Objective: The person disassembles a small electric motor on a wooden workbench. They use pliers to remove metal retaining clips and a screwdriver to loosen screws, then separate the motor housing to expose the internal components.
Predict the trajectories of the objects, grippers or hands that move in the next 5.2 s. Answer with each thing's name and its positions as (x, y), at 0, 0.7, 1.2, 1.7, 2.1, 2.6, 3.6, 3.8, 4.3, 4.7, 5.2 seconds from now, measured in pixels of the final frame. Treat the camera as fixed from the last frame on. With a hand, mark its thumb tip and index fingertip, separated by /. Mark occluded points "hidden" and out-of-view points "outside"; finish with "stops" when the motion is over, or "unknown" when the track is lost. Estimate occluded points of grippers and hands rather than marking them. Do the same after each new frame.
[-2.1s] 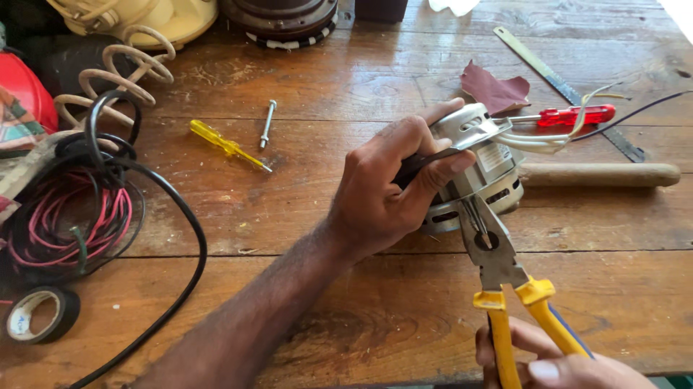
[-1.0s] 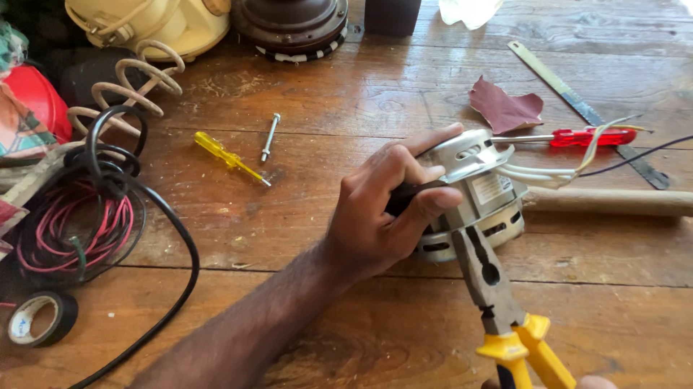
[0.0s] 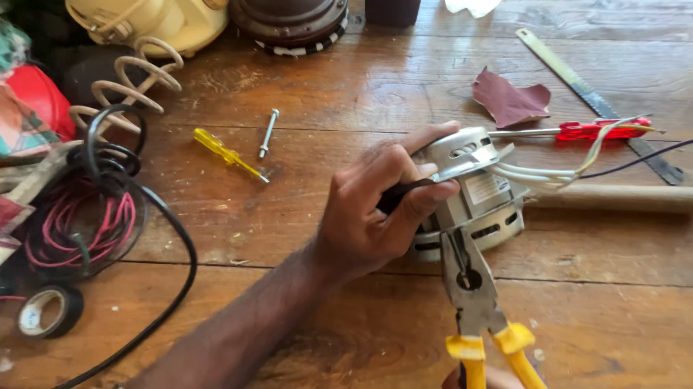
small silver electric motor: (467, 192) (458, 209) (471, 230) (456, 216) (454, 220) (462, 223) (461, 223) (465, 227) (459, 223) stops
yellow-handled pliers: (482, 324) (541, 383) outside outside (552, 323) (593, 319) (570, 294) (581, 295) (587, 288) (589, 284) (591, 292)
left hand: (450, 191)/(413, 193) (459, 190)/(437, 162) (464, 225)/(437, 202) (465, 204)/(447, 146) (477, 228)/(493, 151) (498, 242)/(488, 147) (502, 244)/(487, 149) (509, 247)/(490, 149) (510, 250)/(484, 151) (509, 246)/(485, 149) (512, 243)/(482, 146)
right hand: (498, 376)/(450, 372) outside outside outside outside outside (612, 350)/(678, 305) (581, 351)/(638, 304) (580, 344)/(637, 286) (580, 350)/(628, 280) (594, 342)/(656, 288)

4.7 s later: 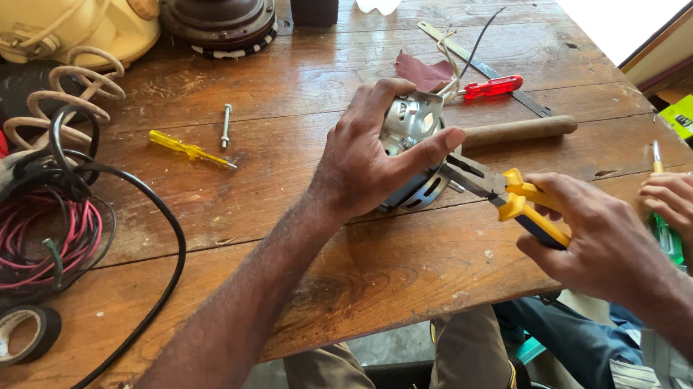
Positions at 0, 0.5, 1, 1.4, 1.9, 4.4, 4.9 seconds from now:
small silver electric motor: (413, 150) (413, 150) (412, 149) (414, 149) (415, 150) hidden (398, 154)
yellow-handled pliers: (509, 194) (511, 194) (505, 192) (511, 195) (510, 197) (611, 345) (555, 341)
right hand: (514, 244)/(532, 184) (521, 231)/(547, 174) (507, 223)/(536, 173) (516, 238)/(529, 173) (518, 244)/(526, 202) (636, 327)/(626, 319) (550, 346)/(528, 334)

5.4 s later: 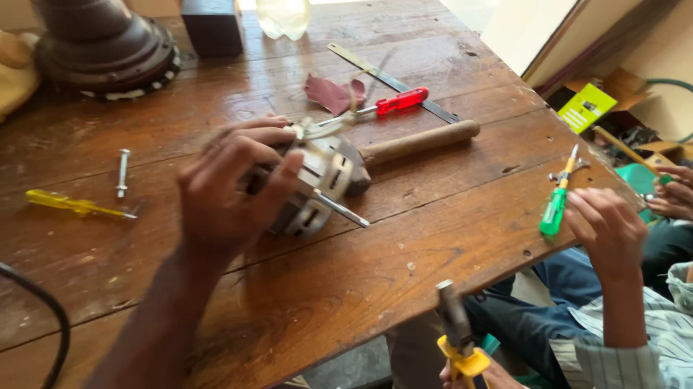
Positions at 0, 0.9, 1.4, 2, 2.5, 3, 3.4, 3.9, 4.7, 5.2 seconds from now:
yellow-handled pliers: (461, 348) (414, 295) (396, 263) (387, 262) (369, 279) (365, 262) (362, 266) (362, 281) (348, 283) (358, 280)
left hand: (297, 154)/(280, 165) (298, 146)/(278, 160) (300, 143)/(273, 161) (294, 144)/(275, 155) (291, 140)/(270, 154) (294, 138)/(276, 155) (297, 144)/(279, 157) (294, 158)/(274, 157) (296, 153)/(272, 167) (306, 148)/(276, 162)
right hand: (573, 212)/(573, 199) (547, 205)/(542, 198) (546, 192)/(535, 187) (551, 209)/(547, 203) (552, 210)/(550, 206) (454, 288)/(373, 284) (435, 306)/(342, 321) (421, 334)/(363, 337) (401, 337)/(334, 348) (389, 326)/(348, 344)

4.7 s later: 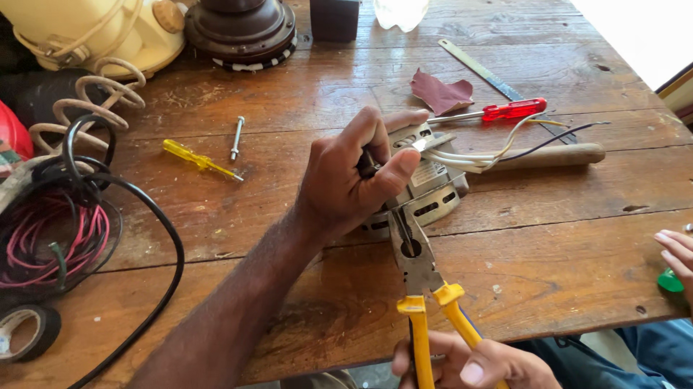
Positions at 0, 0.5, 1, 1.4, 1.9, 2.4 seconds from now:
small silver electric motor: (413, 178) (413, 180) (412, 179) (412, 181) (411, 179) (426, 187)
yellow-handled pliers: (428, 296) (435, 294) (433, 297) (442, 296) (469, 312) (517, 254)
left hand: (414, 154)/(380, 163) (424, 150)/(385, 159) (419, 149)/(382, 160) (426, 153)/(387, 156) (434, 152)/(395, 149) (426, 142)/(387, 156)
right hand: (482, 372)/(399, 358) (466, 355)/(411, 356) (484, 365)/(401, 359) (481, 384)/(428, 364) (479, 385)/(452, 329) (533, 293)/(553, 254)

